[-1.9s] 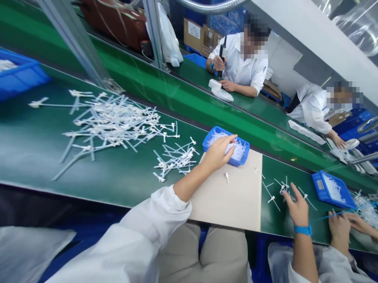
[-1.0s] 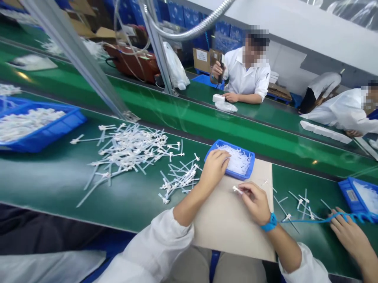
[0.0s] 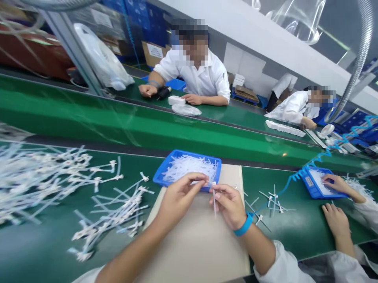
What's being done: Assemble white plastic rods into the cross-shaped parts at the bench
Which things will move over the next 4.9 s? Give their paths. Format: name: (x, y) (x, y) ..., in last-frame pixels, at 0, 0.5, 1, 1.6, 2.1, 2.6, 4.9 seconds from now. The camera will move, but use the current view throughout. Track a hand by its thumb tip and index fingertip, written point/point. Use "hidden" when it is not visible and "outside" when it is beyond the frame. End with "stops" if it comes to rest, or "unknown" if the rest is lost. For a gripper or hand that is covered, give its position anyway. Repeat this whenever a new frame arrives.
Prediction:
white cross-shaped connector with rods: (213, 186) (215, 185) (214, 190) (218, 191) (217, 193) (218, 193) (272, 225)
thin white plastic rod: (206, 181) (211, 188) (210, 189) (211, 190) (206, 195) (209, 196) hidden
left hand: (203, 181)/(205, 180) (211, 190)/(213, 191) (210, 188)/(214, 188) (212, 191)/(217, 192) (212, 192)/(215, 194) (213, 194)/(217, 195) (87, 239)/(98, 218)
right hand: (213, 195)/(212, 188) (213, 197)/(214, 188) (223, 190)/(218, 188) (219, 191)/(222, 185) (219, 193)/(221, 190) (217, 192)/(218, 191) unknown

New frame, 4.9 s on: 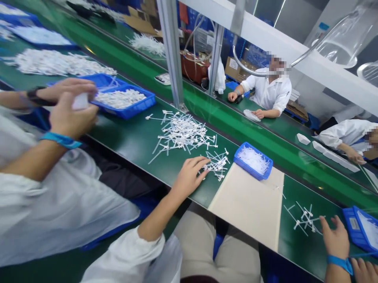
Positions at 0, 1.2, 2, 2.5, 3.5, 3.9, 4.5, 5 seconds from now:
white cross-shaped connector with rods: hidden (200, 155) (241, 183) (240, 180) (242, 182) (240, 182) (242, 185) (244, 187)
left hand: (208, 170)/(212, 163) (204, 156)/(204, 149) (241, 184)/(238, 177) (240, 182)/(236, 178) (241, 181)/(235, 179) (239, 180)/(235, 179) (240, 182)/(237, 181) (243, 185)/(239, 180)

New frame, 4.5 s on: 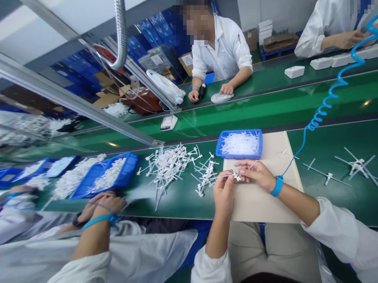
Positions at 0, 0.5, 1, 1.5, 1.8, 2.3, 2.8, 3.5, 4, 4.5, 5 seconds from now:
white cross-shaped connector with rods: (237, 177) (239, 178) (237, 176) (238, 176) (238, 175) (235, 172) (244, 161) (261, 143) stops
thin white plastic rod: hidden hidden hidden hidden hidden hidden hidden hidden (242, 138) (252, 145) (252, 146)
left hand: (232, 175)/(232, 175) (237, 176)/(233, 173) (231, 174)/(231, 169) (233, 173)/(232, 168) (237, 175)/(238, 173) (236, 173)/(235, 170) (244, 160)/(242, 154) (241, 141)/(241, 141) (243, 139)/(246, 138) (255, 145)/(257, 146) (253, 145)/(256, 146)
right hand: (238, 173)/(235, 167) (236, 175)/(235, 176) (240, 173)/(236, 161) (239, 175)/(237, 154) (240, 174)/(238, 155) (237, 172)/(240, 169) (245, 160)/(242, 163) (264, 140)/(263, 140) (261, 142)/(263, 142) (260, 142)/(263, 142) (258, 144)/(263, 143)

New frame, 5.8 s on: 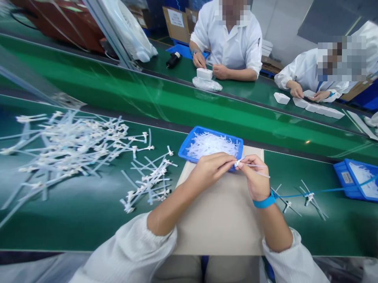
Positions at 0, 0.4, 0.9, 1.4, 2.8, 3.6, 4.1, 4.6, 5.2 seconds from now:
white cross-shaped connector with rods: (237, 164) (236, 165) (236, 162) (238, 163) (284, 182) stops
white cross-shaped connector with rods: hidden hidden hidden hidden (309, 200) (244, 167) stops
thin white plastic rod: hidden hidden hidden hidden hidden (219, 150) (235, 165) stops
left hand: (233, 162)/(236, 165) (232, 164)/(236, 166) (233, 161)/(235, 163) (233, 160)/(237, 164) (213, 147)/(219, 140) (222, 151)/(225, 148) (234, 166)/(239, 166) (235, 166)/(237, 167) (235, 166)/(238, 169)
right hand: (237, 163)/(241, 163) (235, 164)/(239, 164) (237, 162)/(241, 158) (237, 161)/(241, 158) (306, 193)/(310, 183) (243, 167)/(243, 165) stops

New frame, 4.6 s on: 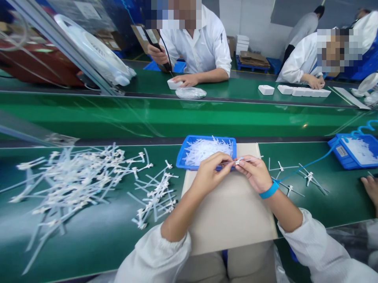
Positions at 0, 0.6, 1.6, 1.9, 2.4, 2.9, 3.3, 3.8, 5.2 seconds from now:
white cross-shaped connector with rods: (237, 162) (235, 164) (235, 162) (236, 163) (238, 164) (246, 160) (247, 160) (261, 176) (342, 185)
thin white plastic rod: (231, 162) (231, 163) (232, 164) (231, 165) (227, 168) (228, 165) (228, 167) (245, 172) hidden
left hand: (231, 164)/(233, 165) (231, 164)/(234, 166) (232, 165)/(235, 167) (232, 165)/(236, 167) (233, 165)/(235, 168) (232, 164)/(233, 166) (232, 166)/(234, 169) (217, 177)/(221, 166) (138, 166)/(144, 163)
right hand: (238, 162)/(239, 161) (238, 164)/(239, 161) (235, 165)/(237, 162) (235, 165)/(237, 163) (235, 167)/(237, 166) (236, 165)/(236, 162) (236, 166)/(237, 166) (260, 168)/(259, 167) (240, 193)/(234, 186)

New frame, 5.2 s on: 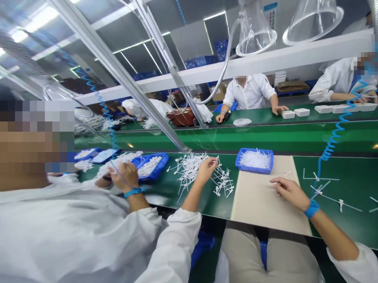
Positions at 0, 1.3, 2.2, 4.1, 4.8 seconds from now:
white cross-shaped connector with rods: (217, 160) (273, 163) (271, 165) stops
left hand: (217, 162)/(218, 161) (268, 165)/(270, 164) (269, 164)/(270, 161) (267, 165)/(267, 158) (256, 158)/(259, 157)
right hand: (274, 186)/(270, 184) (281, 161)/(273, 161) (275, 165)/(274, 166) stops

